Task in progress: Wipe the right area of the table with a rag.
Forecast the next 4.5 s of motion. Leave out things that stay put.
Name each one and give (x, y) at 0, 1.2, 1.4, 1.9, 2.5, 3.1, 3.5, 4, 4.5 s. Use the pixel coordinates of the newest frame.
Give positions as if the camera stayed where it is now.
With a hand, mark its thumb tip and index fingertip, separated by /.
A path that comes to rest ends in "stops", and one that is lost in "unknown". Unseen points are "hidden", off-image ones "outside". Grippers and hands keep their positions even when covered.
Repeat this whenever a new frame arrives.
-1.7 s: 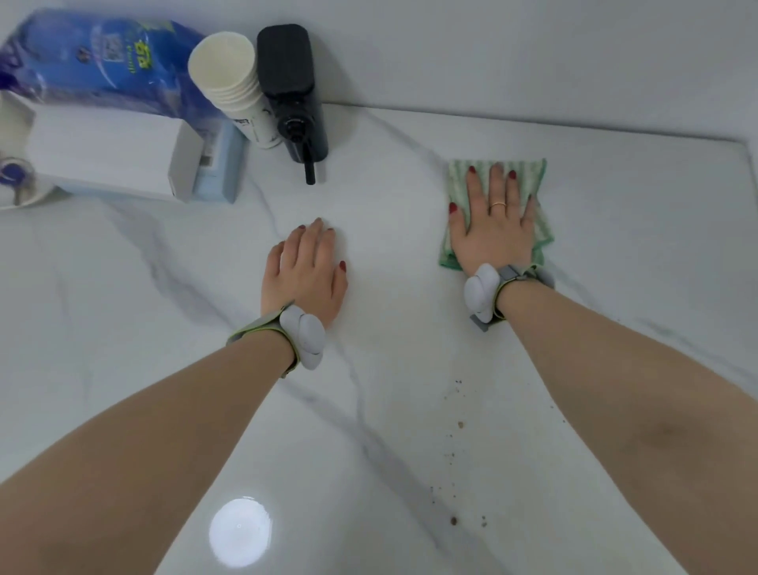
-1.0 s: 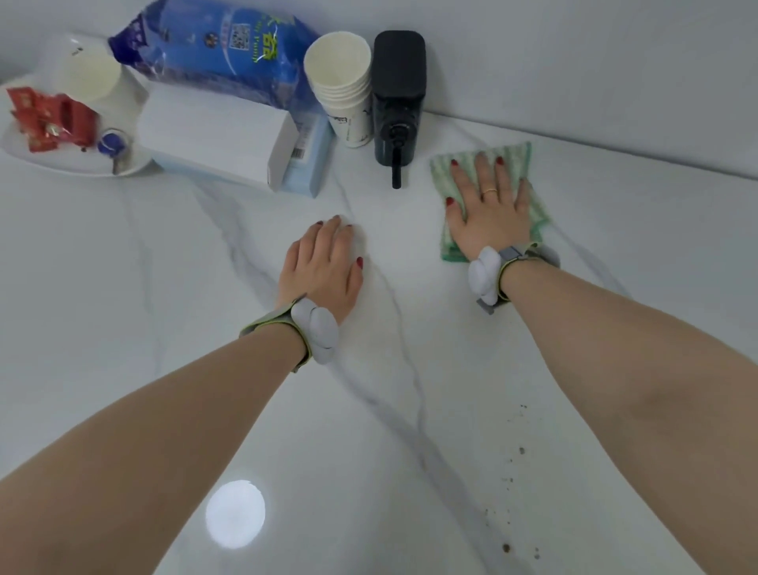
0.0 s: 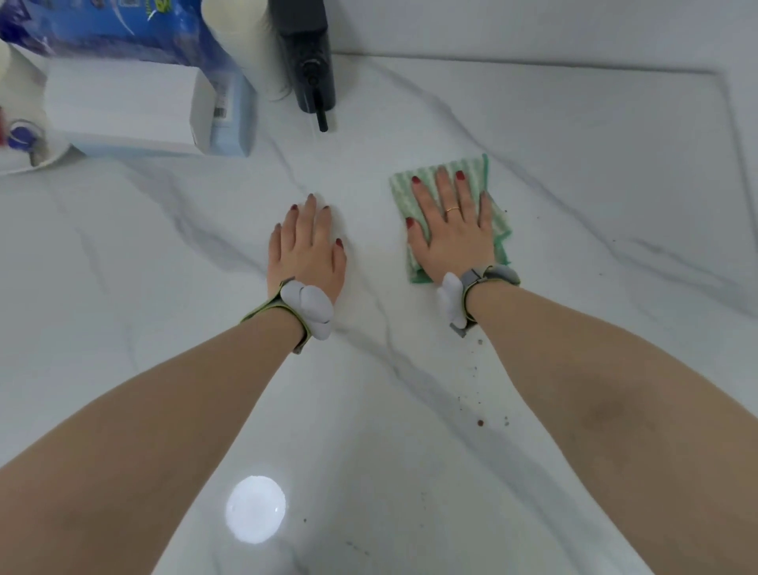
green striped rag: (450, 219) (599, 225) (546, 225) (621, 220) (615, 206) (713, 223) (717, 274) (539, 275) (556, 277)
left hand: (333, 241)/(322, 205) (450, 236)/(444, 199) (452, 232)/(443, 198) (514, 236)/(504, 202) (554, 236)/(540, 203) (585, 240)/(578, 206) (564, 254)/(557, 220) (475, 272)/(466, 237) (419, 283)/(405, 252)
right hand: (415, 220)/(422, 178) (560, 215)/(582, 181) (503, 216)/(523, 178) (583, 209)/(607, 176) (578, 199)/(596, 163) (674, 219)/(687, 186) (683, 263)/(695, 230) (510, 272)/(512, 242) (527, 269)/(540, 238)

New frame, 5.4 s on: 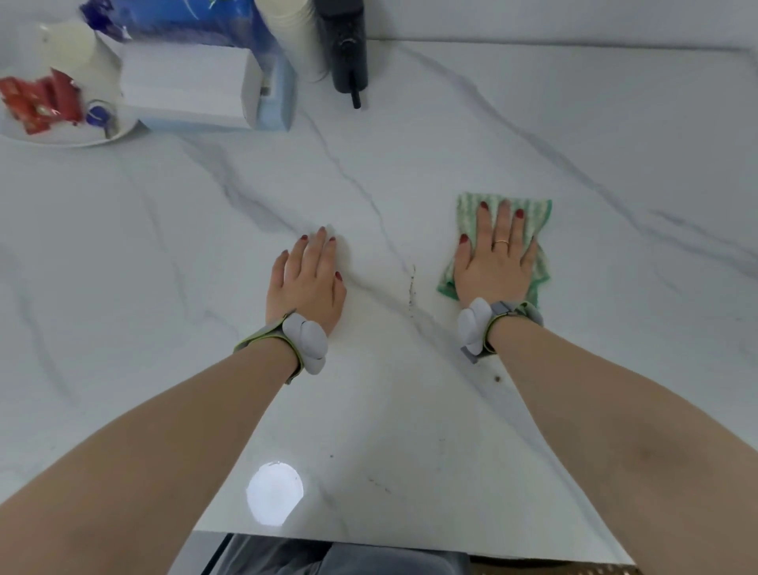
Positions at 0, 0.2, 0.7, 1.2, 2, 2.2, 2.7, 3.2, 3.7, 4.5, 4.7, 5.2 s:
green striped rag: (499, 248) (405, 222) (321, 296) (306, 310) (302, 338) (306, 342) (279, 257) (300, 352) (291, 321) (355, 184) (298, 191) (267, 306)
left hand: (334, 273)/(326, 246) (291, 276)/(283, 246) (245, 308)/(234, 271) (215, 329)/(209, 291) (239, 311)/(234, 302) (240, 317)/(233, 312) (235, 262)/(225, 248) (257, 397)/(257, 394) (251, 309)/(245, 276) (210, 293)/(217, 272) (196, 292)/(202, 272) (200, 296)/(206, 278)
right hand: (466, 240)/(487, 206) (373, 223)/(378, 188) (288, 315)/(280, 287) (276, 328)/(268, 292) (293, 289)/(283, 255) (309, 286)/(308, 272) (331, 220)/(339, 210) (340, 400)/(347, 378) (315, 299)/(316, 256) (330, 193)/(334, 153) (271, 205)/(261, 176) (229, 334)/(226, 307)

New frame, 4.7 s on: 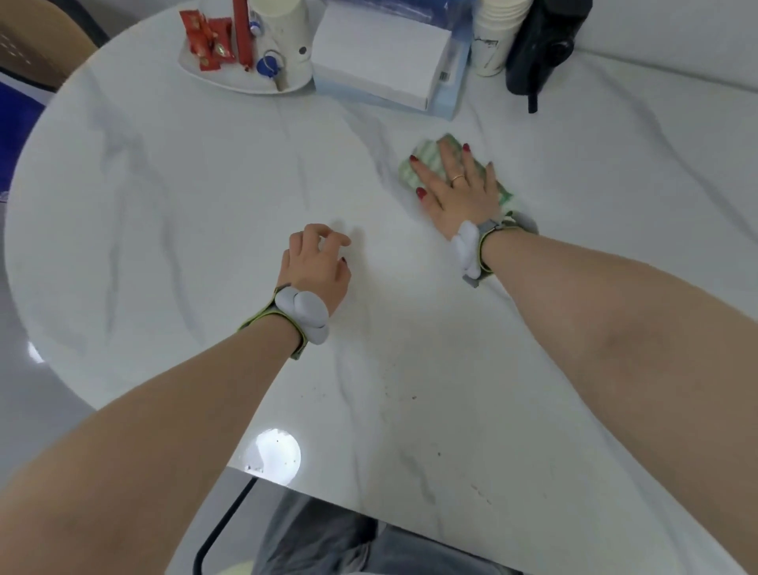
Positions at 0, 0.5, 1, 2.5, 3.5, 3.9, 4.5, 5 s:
green striped rag: (452, 180) (396, 287) (607, 362) (705, 357) outside outside outside outside
left hand: (336, 258)/(341, 239) (342, 263)/(346, 246) (435, 305)/(442, 287) (598, 322)/(604, 291) (722, 355)/(725, 327) outside/(757, 354) (697, 388)/(697, 358) (635, 374)/(635, 344)
right hand: (423, 188)/(417, 157) (359, 306)/(354, 279) (572, 342)/(599, 313) (673, 349)/(696, 315) outside outside (749, 415)/outside outside

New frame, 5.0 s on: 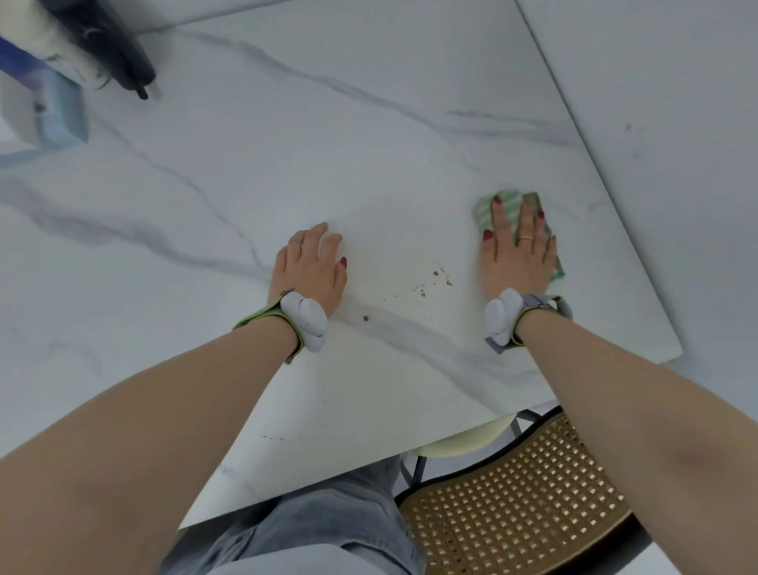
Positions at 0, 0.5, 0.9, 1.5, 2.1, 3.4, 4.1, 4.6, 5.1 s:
green striped rag: (519, 235) (325, 302) (370, 307) (176, 371) (164, 375) (80, 416) outside (19, 479) outside
left hand: (338, 262)/(334, 238) (262, 314)/(260, 284) (146, 360)/(142, 328) (33, 437)/(29, 400) outside outside outside outside outside
right hand: (491, 236)/(500, 202) (295, 311)/(301, 272) (341, 302)/(358, 266) (139, 377)/(147, 337) (134, 377)/(139, 335) (39, 421)/(51, 383) outside outside/(7, 430) outside

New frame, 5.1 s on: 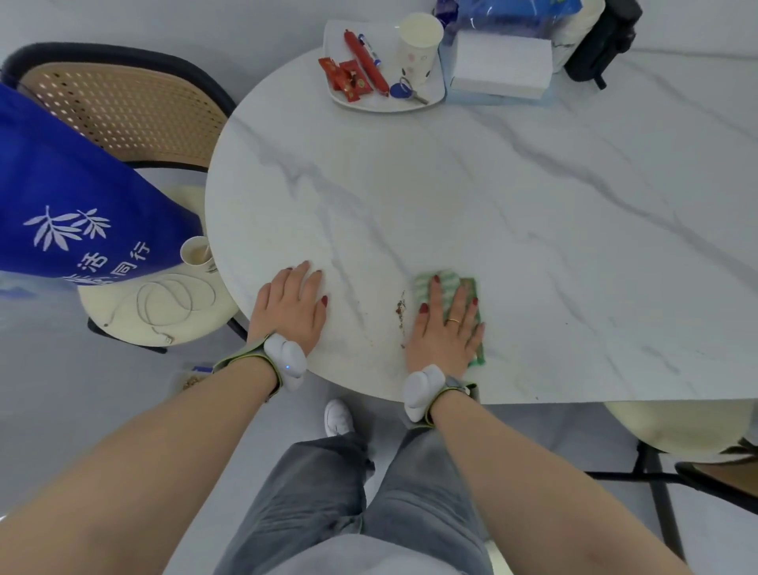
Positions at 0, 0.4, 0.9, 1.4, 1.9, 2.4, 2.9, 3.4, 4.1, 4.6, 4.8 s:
green striped rag: (448, 315) (410, 291) (397, 297) (279, 298) (314, 342) (414, 384) (491, 379) (489, 345) (527, 346) (552, 330) (516, 328)
left hand: (323, 300)/(312, 284) (294, 303)/(289, 287) (259, 314)/(254, 297) (214, 338)/(208, 321) (245, 351)/(233, 332) (370, 366)/(353, 344) (425, 377)/(403, 355) (440, 367)/(415, 344) (492, 360)/(465, 335) (449, 367)/(424, 340) (411, 365)/(391, 341)
right hand: (426, 308)/(441, 278) (386, 286)/(394, 255) (371, 293)/(382, 260) (265, 318)/(245, 292) (305, 373)/(283, 358) (407, 416)/(379, 398) (477, 403)/(451, 374) (469, 352)/(464, 320) (509, 349)/(504, 319) (539, 326)/(543, 296) (508, 325)/(506, 294)

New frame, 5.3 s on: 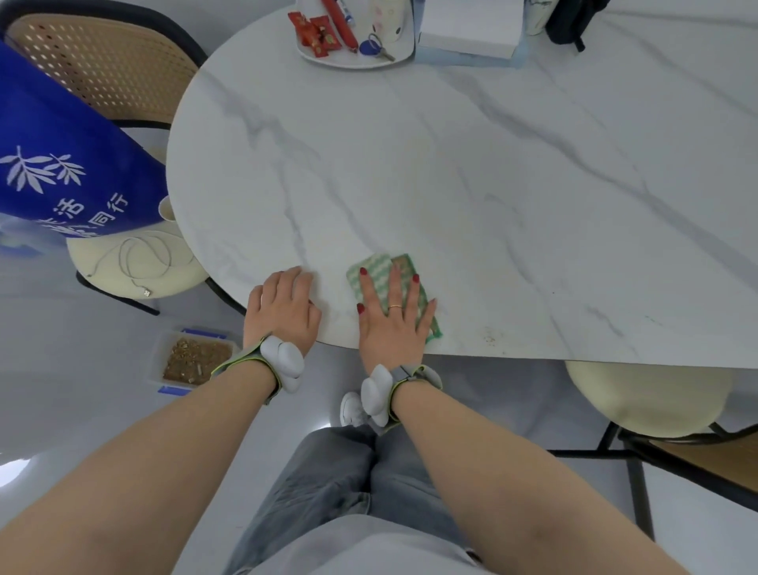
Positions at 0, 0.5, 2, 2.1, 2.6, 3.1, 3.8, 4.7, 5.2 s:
green striped rag: (393, 298) (469, 298) (457, 328) (418, 322) (549, 321) (504, 300) (533, 311) (598, 306) (721, 319)
left hand: (308, 303)/(304, 285) (321, 304)/(317, 287) (350, 314)/(347, 293) (361, 314)/(355, 291) (444, 304)/(432, 287) (467, 305)/(452, 285) (504, 299)/(489, 280) (552, 287)/(533, 273) (607, 295)/(585, 281)
right hand: (366, 310)/(372, 278) (451, 294)/(459, 266) (428, 334)/(438, 298) (395, 333)/(398, 299) (526, 325)/(534, 290) (479, 313)/(480, 280) (507, 320)/(512, 289) (575, 316)/(576, 286) (688, 315)/(707, 288)

